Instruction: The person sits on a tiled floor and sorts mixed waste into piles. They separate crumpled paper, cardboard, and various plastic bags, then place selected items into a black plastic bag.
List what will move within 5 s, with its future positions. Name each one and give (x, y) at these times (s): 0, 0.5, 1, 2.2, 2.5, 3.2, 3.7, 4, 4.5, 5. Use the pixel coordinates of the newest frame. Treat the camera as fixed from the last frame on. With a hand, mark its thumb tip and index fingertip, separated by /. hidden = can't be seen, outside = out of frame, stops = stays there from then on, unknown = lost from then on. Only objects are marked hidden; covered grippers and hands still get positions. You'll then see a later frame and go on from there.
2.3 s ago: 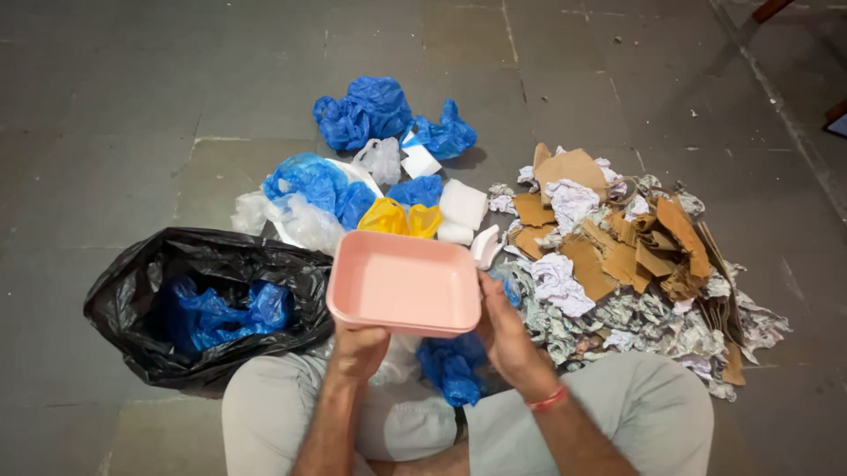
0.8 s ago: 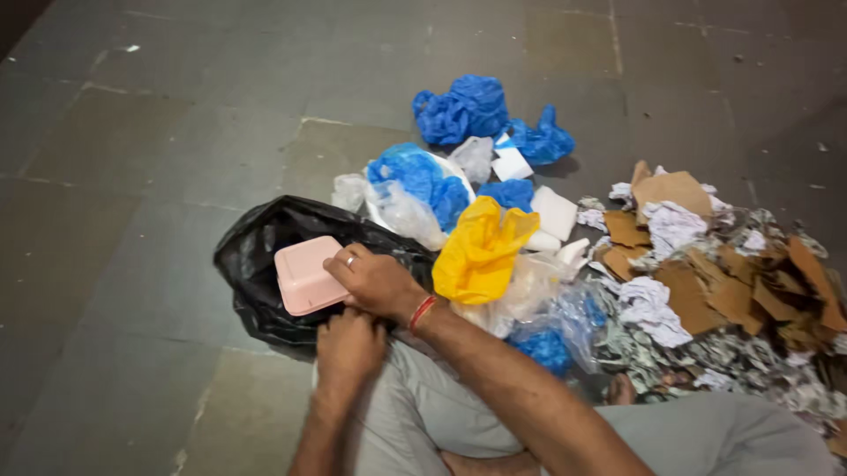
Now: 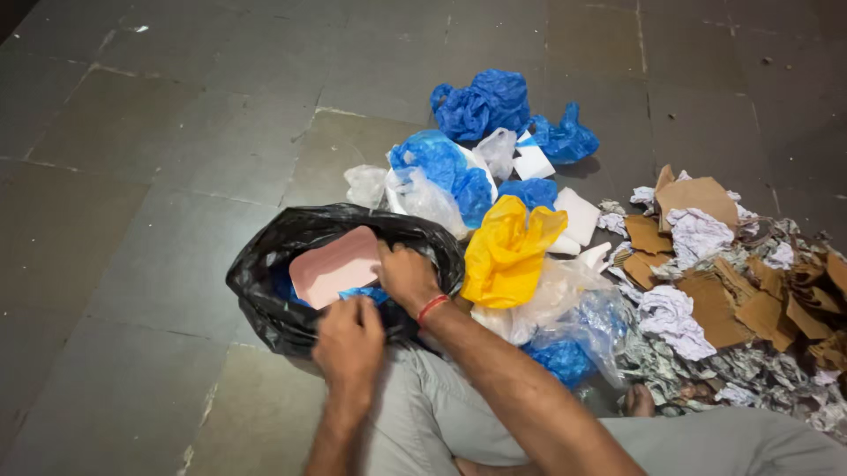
pink plastic container: (336, 266) (340, 245) (345, 254) stops
black garbage bag: (337, 280) (323, 271) (322, 279) stops
white foam piece: (596, 257) (596, 257) (596, 257) (553, 280) (547, 283) (321, 251) (313, 266) stops
white foam sheet: (565, 245) (565, 245) (565, 245) (565, 245) (565, 245) (565, 245) (565, 245) (566, 233) (631, 266) (570, 322)
left hand: (367, 303)/(363, 307) (318, 233)/(285, 214) (396, 301)/(372, 274) (566, 303)/(542, 257) (546, 299)/(529, 261) (327, 264)/(322, 236) (566, 271)/(563, 270) (558, 254)/(558, 249) (589, 279)/(590, 286) (538, 324)/(543, 302)
right hand: (373, 271)/(381, 242) (415, 349)/(407, 318) (542, 347)/(540, 320) (607, 338)/(614, 334) (617, 313)/(654, 290) (600, 312)/(635, 285) (682, 290)/(708, 276) (688, 289)/(712, 277) (662, 295)/(663, 265) (596, 326)/(602, 312)

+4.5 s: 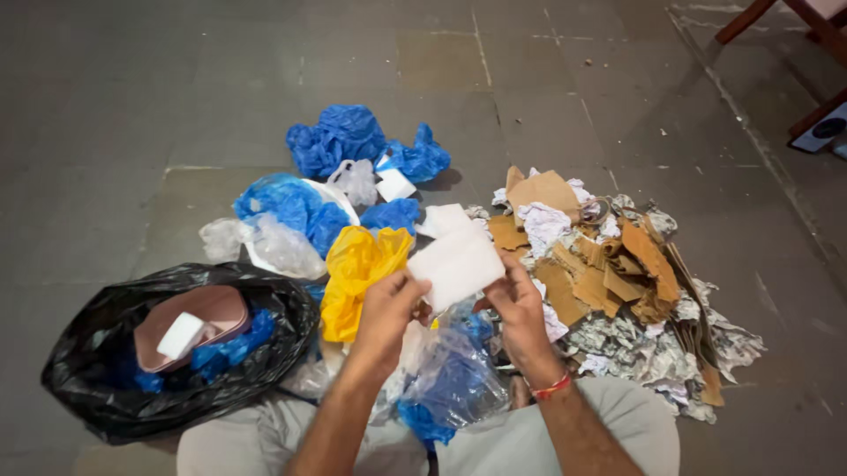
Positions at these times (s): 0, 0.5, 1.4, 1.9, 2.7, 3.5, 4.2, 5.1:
white foam sheet: (455, 264) (393, 336) (158, 327) (134, 341) stops
small white foam piece: hidden (414, 267) (427, 260) (406, 308) (182, 304) (158, 305) hidden hidden
white foam sheet: (443, 219) (443, 219) (443, 219) (443, 219) (443, 219) (440, 220) (258, 290) (167, 308)
white foam square: hidden hidden hidden hidden hidden hidden (412, 238) (436, 218)
left hand: (424, 284)/(429, 290) (368, 345)/(364, 324) (149, 351)/(137, 328) (393, 334)/(378, 286) (196, 301)/(172, 309) (277, 305)/(270, 301) (247, 316)/(237, 311) (280, 334)/(273, 323)
right hand: (490, 283)/(491, 254) (435, 329)/(431, 316) (435, 275)/(432, 247) (436, 304)/(423, 301) (434, 296)/(433, 284) (455, 226)/(464, 211) (441, 326)/(441, 313) (442, 262)/(434, 245)

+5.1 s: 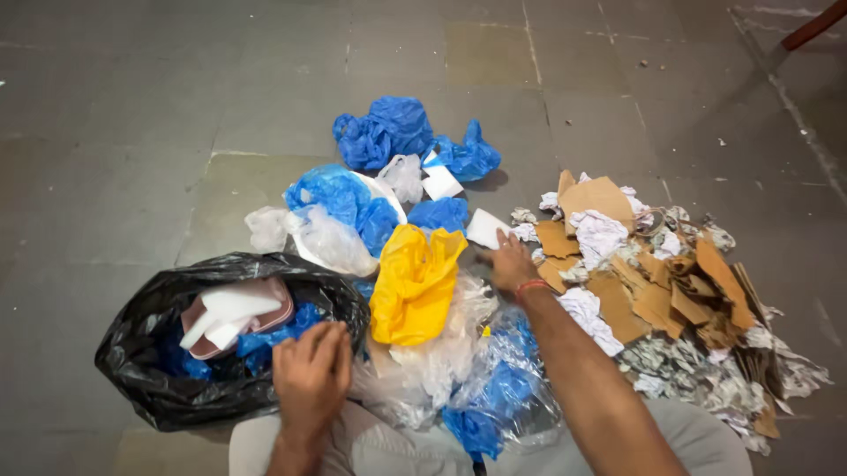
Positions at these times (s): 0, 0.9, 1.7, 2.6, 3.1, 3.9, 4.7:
white foam square: (487, 229) (463, 351) (266, 315) (250, 341) stops
translucent white plastic bag: hidden hidden hidden (496, 231) (495, 353) (394, 359) (305, 301)
small blue plastic bag: (439, 214) (439, 214) (439, 214) (477, 196) (469, 230) stops
left hand: (346, 337)/(341, 326) (438, 350)/(435, 323) (261, 327)/(254, 310) (391, 379)/(385, 358) (476, 343)/(480, 319) (402, 347)/(404, 331) (312, 312)/(312, 312)
right hand: (490, 273)/(482, 255) (501, 373)/(488, 367) (484, 325)/(479, 306) (520, 228)/(517, 220) (510, 395)/(483, 381) (467, 413)/(477, 384) (501, 258)/(504, 236)

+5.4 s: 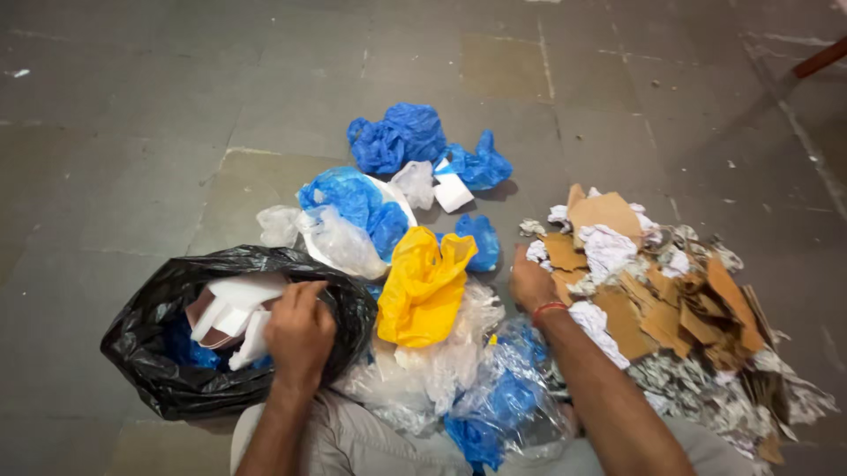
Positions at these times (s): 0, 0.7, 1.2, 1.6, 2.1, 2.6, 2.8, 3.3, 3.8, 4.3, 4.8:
tiny white foam scrap: hidden (489, 368) (292, 302) hidden hidden hidden hidden hidden hidden hidden hidden
tiny white foam scrap: hidden hidden hidden hidden (492, 269) (488, 335) (502, 369) (289, 310) hidden hidden hidden
clear plastic wrapper with yellow tag: (510, 390) (510, 390) (510, 390) (510, 390) (510, 390) (510, 390) (510, 390) (510, 390) (507, 381) (538, 379) (506, 361)
left hand: (318, 300)/(322, 281) (480, 374)/(488, 357) (296, 312)/(285, 314) (299, 297)/(293, 299) (313, 290)/(310, 285) (455, 344)/(460, 321) (478, 364)/(488, 353) (291, 317)/(285, 306) (363, 337)/(363, 328) (506, 377)/(482, 334) (470, 366)/(481, 352)
right hand: (518, 268)/(520, 245) (503, 388)/(515, 380) (532, 332)/(528, 322) (509, 277)/(510, 269) (490, 278)/(503, 269) (499, 351)/(506, 339) (516, 389)/(507, 378) (516, 348)/(522, 325) (505, 373)/(507, 326) (559, 333)/(557, 321) (508, 372)/(510, 330)

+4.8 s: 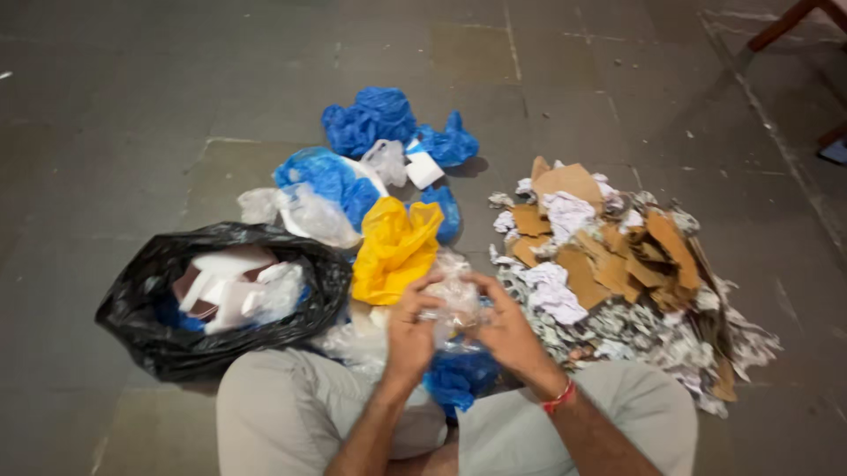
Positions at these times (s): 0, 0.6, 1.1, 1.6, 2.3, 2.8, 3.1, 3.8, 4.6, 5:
clear plastic wrapper with yellow tag: (454, 304) (195, 310) (194, 332) (182, 339) (182, 339) (182, 339) (182, 339) (182, 339) hidden hidden
crumpled blue plastic bag: hidden (460, 349) (460, 349) (463, 343) (448, 339) (472, 303) (426, 328) (231, 331) (210, 342) (180, 365)
crumpled translucent plastic bag: hidden hidden hidden hidden (435, 293) (435, 293) (435, 293) (435, 293) (441, 311) (442, 316)
left hand: (431, 320)/(439, 305) (218, 314)/(209, 301) (213, 352)/(212, 357) (302, 326)/(308, 312) (437, 329)/(437, 314) (447, 349)/(429, 292) (432, 332)/(429, 308) (237, 337)/(217, 330) (220, 353)/(220, 338) (426, 327)/(421, 323)
right hand: (462, 319)/(464, 284) (455, 322)/(449, 300) (497, 294)/(500, 276) (483, 342)/(475, 320) (475, 338)/(471, 307) (467, 318)/(465, 298) (452, 351)/(444, 305) (455, 344)/(449, 317) (451, 338)/(452, 285) (443, 339)/(454, 304)

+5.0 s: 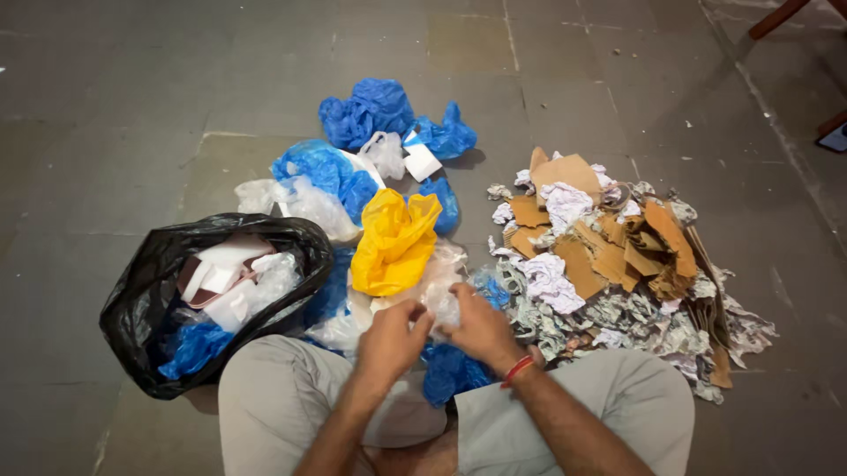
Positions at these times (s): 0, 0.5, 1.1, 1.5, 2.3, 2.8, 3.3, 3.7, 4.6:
crumpled translucent plastic bag: (443, 305) (454, 299) (427, 308) (410, 304) (179, 308) (194, 325) (213, 345) stops
crumpled blue plastic bag: (491, 290) (491, 290) (491, 290) (491, 290) (491, 290) (478, 306) (480, 315) (459, 292) (447, 303)
left hand: (427, 316)/(422, 312) (435, 313)/(438, 289) (421, 315)/(415, 285) (416, 309)/(411, 289) (212, 304)/(191, 300) (218, 343)/(219, 343) (262, 326)/(248, 315) (446, 297)/(454, 280) (440, 307)/(445, 287)
right hand: (444, 328)/(455, 294) (462, 314)/(452, 300) (449, 329)/(437, 315) (439, 326)/(440, 293) (452, 320)/(447, 296) (483, 333)/(465, 303) (497, 288)/(495, 286) (481, 293)/(476, 285) (464, 310)/(461, 296)

